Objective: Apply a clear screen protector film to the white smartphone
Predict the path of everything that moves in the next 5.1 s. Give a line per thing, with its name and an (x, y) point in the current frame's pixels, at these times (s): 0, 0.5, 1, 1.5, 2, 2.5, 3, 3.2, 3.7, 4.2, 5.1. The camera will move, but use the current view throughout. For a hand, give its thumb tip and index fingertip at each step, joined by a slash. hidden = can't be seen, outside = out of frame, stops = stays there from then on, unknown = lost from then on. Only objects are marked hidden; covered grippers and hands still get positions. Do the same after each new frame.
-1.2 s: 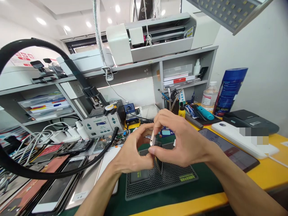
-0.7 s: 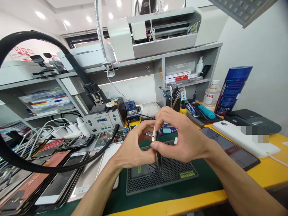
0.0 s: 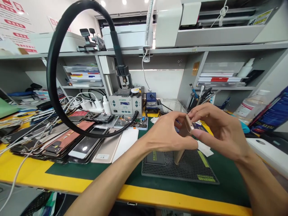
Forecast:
white smartphone: (183, 140) (183, 140) (183, 140) (189, 142) (191, 143) (190, 143) (191, 143) (190, 143) (190, 143) (185, 139) (170, 144)
clear screen protector: hidden hidden hidden (191, 143) (192, 143) (192, 143) (192, 143) (192, 143) (192, 143) (198, 140) (223, 130)
left hand: (196, 143)/(195, 125) (196, 143)/(194, 127) (187, 141)/(192, 121) (179, 137)/(193, 119) (180, 137)/(193, 118) (179, 136)/(193, 118) (179, 136)/(193, 118) (179, 137)/(194, 117) (179, 138)/(193, 118) (180, 135)/(189, 116) (159, 143)/(155, 124)
right hand: (192, 129)/(194, 125) (193, 129)/(193, 125) (188, 130)/(192, 124) (188, 132)/(194, 126) (189, 132)/(193, 126) (190, 132)/(193, 125) (190, 133)/(192, 125) (189, 133)/(193, 126) (190, 133)/(193, 126) (192, 133)/(198, 123) (235, 110)/(233, 101)

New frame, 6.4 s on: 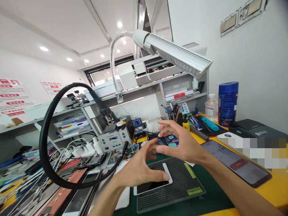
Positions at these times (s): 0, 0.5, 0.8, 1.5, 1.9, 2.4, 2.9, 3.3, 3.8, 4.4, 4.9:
clear screen protector: (152, 137) (146, 147) (132, 153) (140, 142) (140, 143) (139, 142) (135, 149) (137, 148) (135, 149) (131, 153) (131, 153)
left hand: (167, 178)/(158, 139) (144, 162)/(145, 134) (127, 156)/(129, 130) (123, 142)/(124, 125) (114, 158)/(114, 154) (105, 144)/(109, 141) (123, 152)/(127, 146) (121, 154)/(125, 148) (120, 155)/(121, 148) (121, 157)/(123, 149) (122, 158)/(123, 149)
right hand: (157, 147)/(157, 122) (153, 160)/(153, 124) (141, 183)/(139, 143) (143, 160)/(144, 137) (144, 160)/(146, 138) (143, 159)/(146, 137) (142, 165)/(141, 147) (142, 161)/(143, 144) (141, 164)/(142, 145) (139, 171)/(138, 153) (139, 171)/(138, 153)

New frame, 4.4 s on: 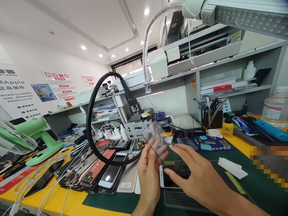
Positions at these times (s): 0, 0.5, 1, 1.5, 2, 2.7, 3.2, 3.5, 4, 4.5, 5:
clear screen protector: (162, 146) (161, 146) (161, 147) (162, 147) (162, 148) (163, 148) (162, 150) (165, 153) (163, 146) (166, 138) (168, 137)
left hand: (152, 147)/(152, 139) (153, 149)/(152, 140) (154, 149)/(153, 140) (153, 150)/(152, 140) (154, 150)/(153, 140) (165, 151)/(165, 148) (166, 153)/(169, 157) (168, 154)/(171, 159) (178, 165)/(179, 168) (175, 162)/(177, 169) (171, 157)/(175, 170)
right hand: (171, 166)/(170, 147) (170, 166)/(169, 147) (170, 167)/(168, 148) (170, 167)/(168, 148) (170, 167)/(168, 148) (170, 168)/(168, 149) (172, 161)/(172, 143) (176, 155)/(177, 164) (178, 151)/(177, 156) (180, 146)/(177, 147) (180, 147)/(177, 146)

